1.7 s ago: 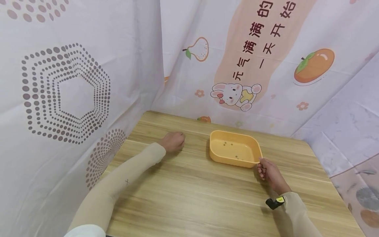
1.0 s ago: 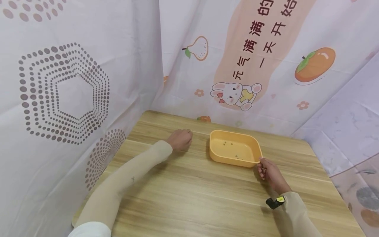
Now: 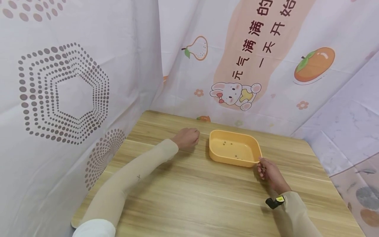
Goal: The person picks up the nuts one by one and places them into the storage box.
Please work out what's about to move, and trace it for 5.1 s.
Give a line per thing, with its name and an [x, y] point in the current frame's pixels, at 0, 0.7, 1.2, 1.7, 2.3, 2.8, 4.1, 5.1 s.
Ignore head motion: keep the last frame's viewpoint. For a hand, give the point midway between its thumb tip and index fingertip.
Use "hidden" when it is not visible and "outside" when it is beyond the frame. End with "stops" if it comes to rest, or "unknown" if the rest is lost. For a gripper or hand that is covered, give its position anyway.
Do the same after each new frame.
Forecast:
small metal nut: [198, 132] [205, 131] [209, 131] [212, 133] hidden hidden [233, 153] [233, 153]
left hand: [195, 139] [202, 139] [205, 139] [208, 140] [210, 141] [210, 142] [204, 141] [173, 143]

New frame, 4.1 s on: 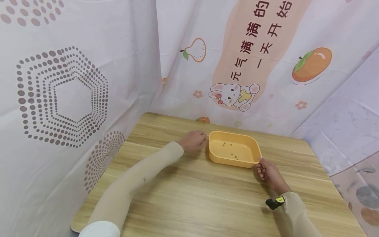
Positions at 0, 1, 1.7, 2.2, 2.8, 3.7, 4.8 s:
left hand: [203, 143] [173, 144] [169, 145] [172, 145] [169, 146] [168, 145] [172, 143]

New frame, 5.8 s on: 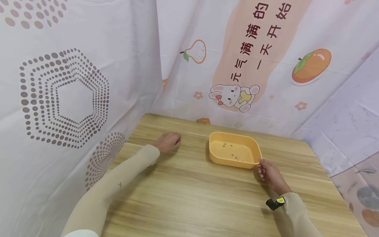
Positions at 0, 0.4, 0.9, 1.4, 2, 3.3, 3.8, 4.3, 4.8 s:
left hand: [177, 143] [181, 143] [185, 143] [191, 142] [198, 141] [212, 143] stops

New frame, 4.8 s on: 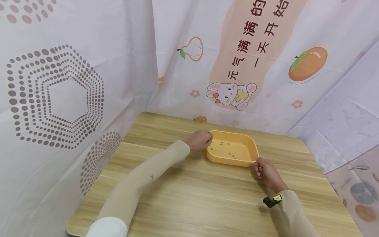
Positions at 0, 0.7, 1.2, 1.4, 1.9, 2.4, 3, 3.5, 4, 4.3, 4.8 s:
left hand: [209, 142] [198, 142] [180, 143] [175, 144] [170, 147] [171, 147] [173, 146] [172, 145] stops

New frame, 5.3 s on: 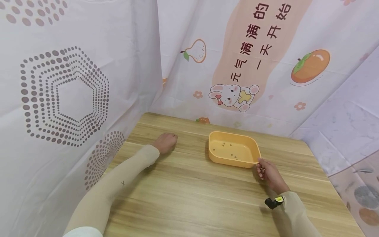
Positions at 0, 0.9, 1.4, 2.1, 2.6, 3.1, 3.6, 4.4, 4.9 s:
left hand: [173, 144] [175, 142] [180, 141] [187, 140] [191, 139] [196, 140] [199, 139] [209, 140] [213, 143]

